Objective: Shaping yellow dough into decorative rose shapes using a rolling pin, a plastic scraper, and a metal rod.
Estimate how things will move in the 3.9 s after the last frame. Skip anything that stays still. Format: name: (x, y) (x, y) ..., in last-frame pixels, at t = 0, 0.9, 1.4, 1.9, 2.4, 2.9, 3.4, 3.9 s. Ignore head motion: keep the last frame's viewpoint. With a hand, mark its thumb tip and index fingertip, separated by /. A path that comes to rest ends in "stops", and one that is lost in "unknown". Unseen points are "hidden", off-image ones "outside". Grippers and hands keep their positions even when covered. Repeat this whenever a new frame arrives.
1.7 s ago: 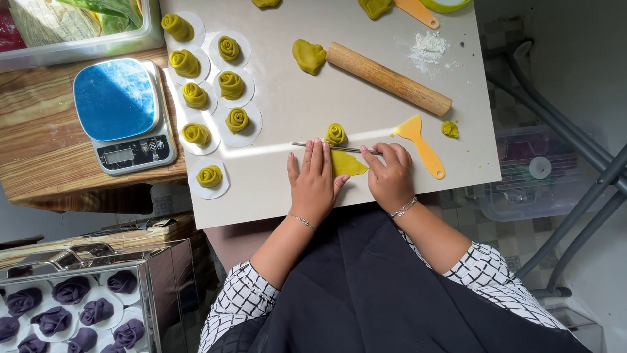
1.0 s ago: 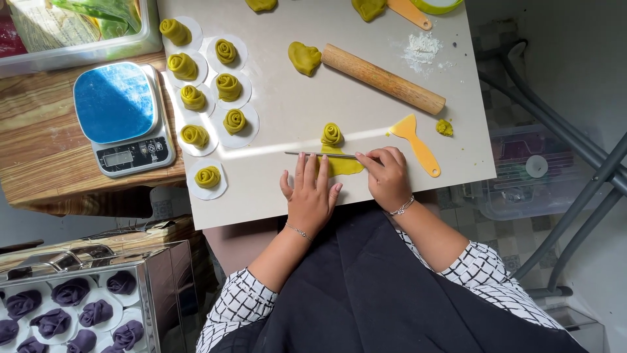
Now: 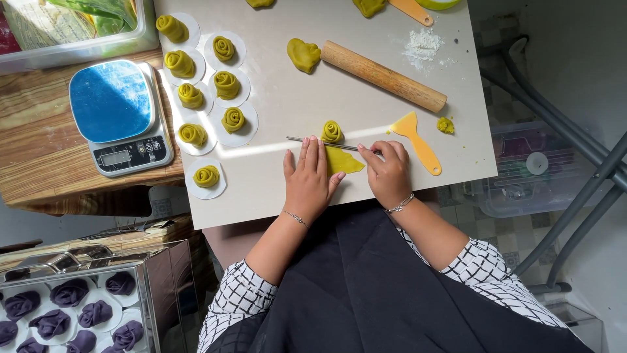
left hand: (345, 175)/(322, 144) (340, 184)/(320, 157) (340, 179)/(320, 151) (341, 179)/(321, 153) (344, 176)/(321, 148) (343, 179)/(321, 153) (341, 177)/(320, 149) (331, 185)/(321, 161)
right hand: (372, 155)/(359, 148) (370, 156)/(362, 154) (375, 154)/(360, 147) (374, 155)/(365, 148) (375, 156)/(362, 140) (373, 152)/(366, 141) (376, 155)/(361, 140) (376, 153)/(372, 155)

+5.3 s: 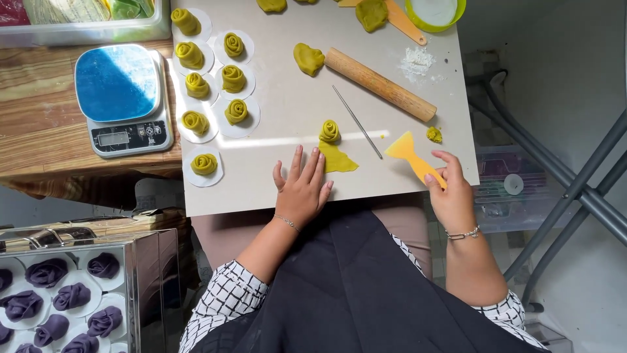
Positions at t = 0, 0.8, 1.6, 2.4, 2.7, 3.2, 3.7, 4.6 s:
orange plastic scraper: (415, 160) (358, 183) (331, 182) (339, 188) (399, 156) (399, 150) stops
flat yellow dough strip: (335, 160) (335, 160) (327, 159) (331, 157) (331, 159) (333, 158) (332, 152) (334, 140)
left hand: (330, 181)/(323, 156) (309, 177)/(307, 167) (298, 182)/(307, 159) (318, 165)/(322, 162) (317, 163)/(320, 159) (321, 161)/(326, 157) (324, 153)/(327, 147) (325, 142)/(326, 137)
right hand: (431, 175)/(436, 154) (370, 190)/(366, 179) (339, 185)/(337, 170) (351, 197)/(349, 177) (410, 168)/(413, 152) (343, 180)/(357, 156) (351, 152)/(346, 148) (348, 136)/(345, 133)

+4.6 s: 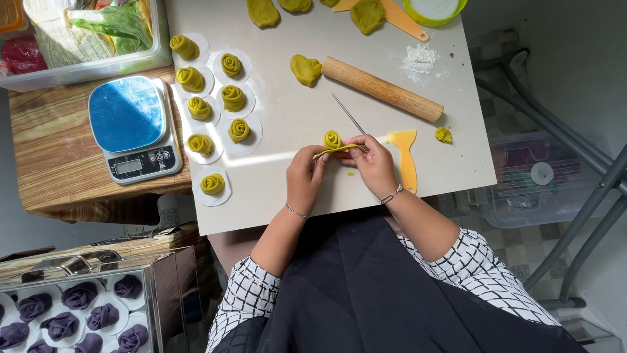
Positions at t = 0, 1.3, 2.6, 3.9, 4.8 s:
left hand: (326, 154)/(326, 150) (317, 154)/(319, 151) (319, 148)/(319, 142) (321, 148)/(322, 142) (320, 146)/(322, 137)
right hand: (351, 146)/(347, 143) (354, 147)/(353, 144) (348, 138)/(345, 130) (347, 134)/(345, 133) (339, 147)/(336, 127)

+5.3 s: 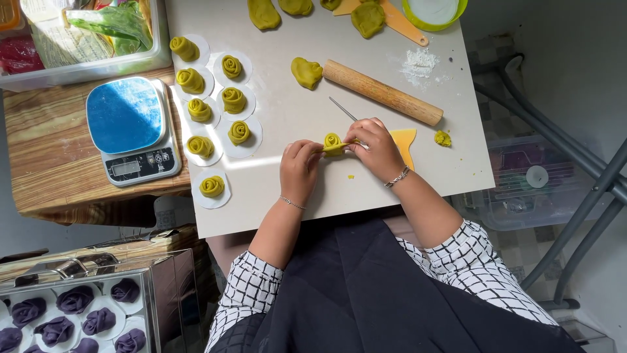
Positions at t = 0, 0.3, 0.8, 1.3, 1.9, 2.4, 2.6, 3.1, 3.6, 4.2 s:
left hand: (320, 151)/(321, 148) (322, 152)/(322, 148) (320, 151)/(319, 147) (318, 149)/(319, 143) (316, 144)/(318, 139) (314, 143)/(317, 136) (314, 141)/(318, 131) (331, 158)/(317, 137) (326, 148)/(316, 126) (323, 150)/(311, 126)
right hand: (346, 144)/(346, 142) (347, 142)/(346, 139) (343, 139)/(353, 128) (328, 154)/(334, 132) (327, 154)/(328, 130) (328, 156)/(330, 128) (329, 157)/(333, 130) (332, 155)/(336, 127) (333, 153)/(339, 132) (342, 144)/(341, 134)

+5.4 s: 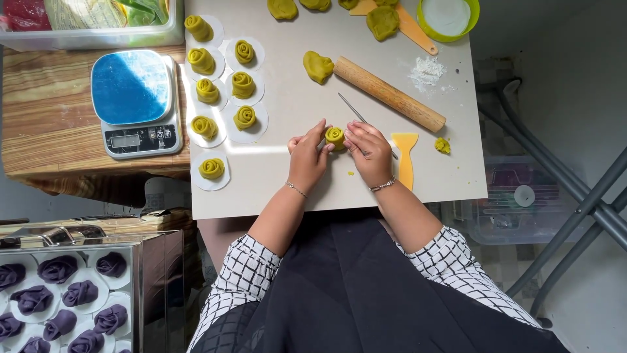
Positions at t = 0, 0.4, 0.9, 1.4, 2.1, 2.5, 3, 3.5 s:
right hand: (343, 141)/(344, 132) (340, 139)/(338, 125) (340, 141)/(337, 129) (336, 143)/(338, 127) (353, 135)/(349, 118) (341, 145)/(343, 124) (339, 150)/(341, 122) (352, 162)/(353, 128)

